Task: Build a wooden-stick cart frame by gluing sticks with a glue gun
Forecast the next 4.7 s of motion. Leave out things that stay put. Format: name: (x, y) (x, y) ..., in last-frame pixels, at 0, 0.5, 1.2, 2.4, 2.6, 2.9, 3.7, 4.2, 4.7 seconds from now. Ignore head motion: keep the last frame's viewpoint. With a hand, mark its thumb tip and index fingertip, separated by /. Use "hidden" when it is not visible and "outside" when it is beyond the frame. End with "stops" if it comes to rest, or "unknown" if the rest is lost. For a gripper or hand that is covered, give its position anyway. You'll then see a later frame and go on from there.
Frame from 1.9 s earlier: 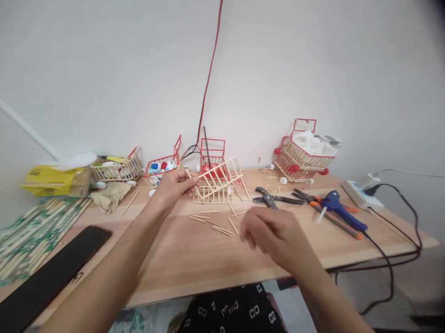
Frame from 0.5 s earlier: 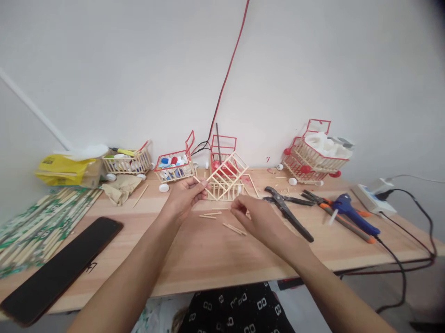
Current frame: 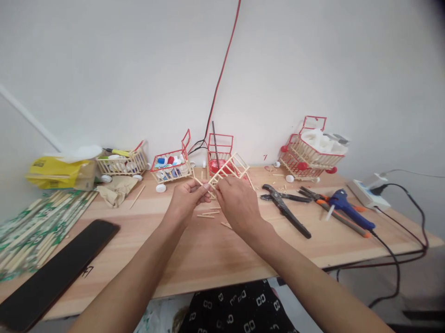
right hand: (218, 188)/(220, 192) (221, 187)/(222, 191) (222, 192)/(222, 199) (225, 193)/(226, 200) (225, 194)/(227, 201) (227, 194)/(229, 196) (223, 196)/(225, 201) stops

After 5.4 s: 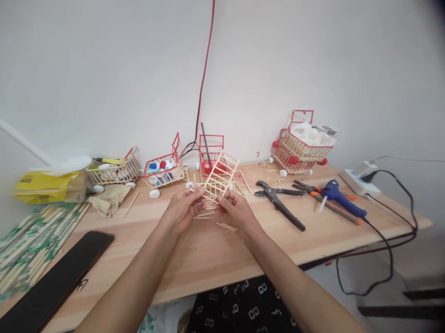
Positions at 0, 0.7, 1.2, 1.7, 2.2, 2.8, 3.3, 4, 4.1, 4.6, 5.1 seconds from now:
left hand: (204, 190)/(205, 191) (205, 188)/(204, 190) (207, 188)/(205, 191) (208, 190)/(205, 191) (208, 190)/(205, 191) (208, 190)/(204, 192) (207, 189)/(203, 191) (211, 192)/(207, 194) stops
right hand: (217, 196)/(222, 202) (212, 194)/(209, 193) (213, 191)/(212, 193) (228, 189)/(225, 189) (226, 191)/(222, 191) (225, 193)/(222, 194) (229, 191)/(226, 187) (225, 192)/(225, 197) (226, 191)/(226, 198) (225, 194)/(227, 200) (225, 197)/(228, 201)

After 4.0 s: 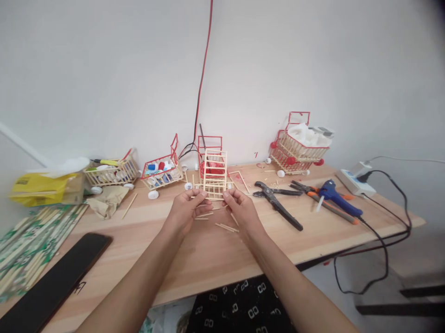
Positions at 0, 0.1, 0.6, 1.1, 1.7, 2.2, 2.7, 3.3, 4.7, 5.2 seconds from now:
left hand: (210, 192)/(205, 195) (211, 193)/(207, 195) (212, 194)/(206, 196) (212, 194)/(206, 195) (211, 194)/(208, 197) (210, 197)/(206, 199) (211, 195)/(206, 198) (211, 197)/(206, 199) (222, 200)/(222, 199) (224, 200)/(221, 201)

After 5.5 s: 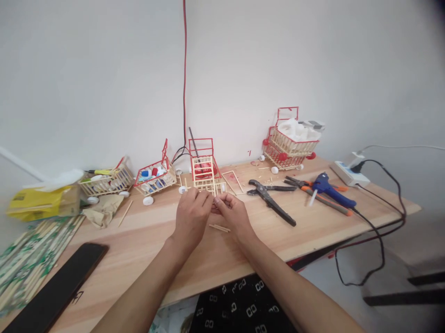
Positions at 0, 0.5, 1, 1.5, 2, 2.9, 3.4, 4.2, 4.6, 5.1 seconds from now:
ladder-shaped wooden stick frame: (204, 177) (207, 177) (207, 179) (206, 180) (207, 180) (206, 181) (213, 183) (214, 186) (208, 183) (209, 181)
left hand: (212, 201)/(211, 205) (190, 188)/(190, 188) (200, 194)/(199, 198) (201, 198)/(199, 200) (203, 198)/(200, 201) (201, 200)/(198, 198) (206, 203)/(204, 203) (207, 205)/(205, 205) (204, 200)/(200, 201) (205, 198)/(200, 199)
right hand: (213, 198)/(214, 201) (216, 196)/(217, 200) (215, 197)/(215, 201) (214, 200)/(216, 203) (215, 200)/(217, 204) (219, 195)/(217, 198) (206, 202)/(206, 203) (207, 203)/(207, 208) (218, 194)/(216, 196) (219, 201)/(218, 206)

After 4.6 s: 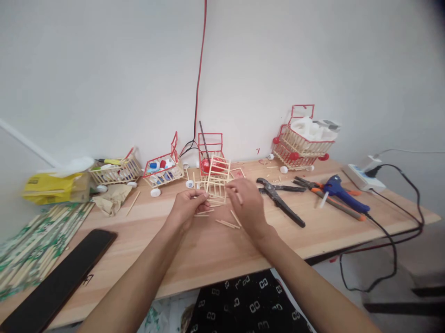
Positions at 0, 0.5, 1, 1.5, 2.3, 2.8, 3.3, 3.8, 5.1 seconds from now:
ladder-shaped wooden stick frame: (218, 179) (218, 176) (217, 176) (218, 179) (196, 159) (181, 157) (181, 157) (192, 163) (220, 177)
short wooden stick: (216, 199) (217, 198) (219, 199) (221, 202) (202, 181) (188, 178) (189, 178) (194, 184) (219, 196)
short wooden stick: (213, 206) (213, 206) (213, 206) (213, 206) (213, 206) (213, 206) (213, 206) hidden (221, 192)
left hand: (213, 195)/(208, 196) (214, 193)/(208, 193) (219, 196)/(211, 198) (220, 198)/(213, 200) (197, 184)/(192, 183) (185, 178)/(181, 178) (185, 178)/(179, 178) (189, 181)/(186, 182) (216, 194)/(213, 196)
right hand: (228, 190)/(225, 191) (227, 197)/(226, 202) (229, 196)/(229, 203) (232, 196)/(232, 203) (243, 201)/(227, 194) unknown

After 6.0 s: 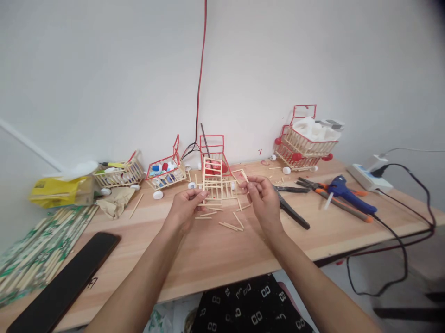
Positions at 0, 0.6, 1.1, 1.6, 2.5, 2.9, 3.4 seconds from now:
short wooden stick: (213, 203) (218, 202) (217, 205) (220, 205) (224, 206) stops
short wooden stick: (245, 177) (219, 197) (238, 182) (221, 193) (224, 196) stops
left hand: (212, 193)/(209, 195) (218, 197)/(213, 196) (215, 194)/(212, 196) (216, 193)/(212, 195) (219, 197)/(215, 201) stops
right hand: (247, 185)/(246, 182) (227, 198)/(226, 200) (236, 189)/(234, 191) (228, 196)/(229, 198) (233, 196)/(233, 199) stops

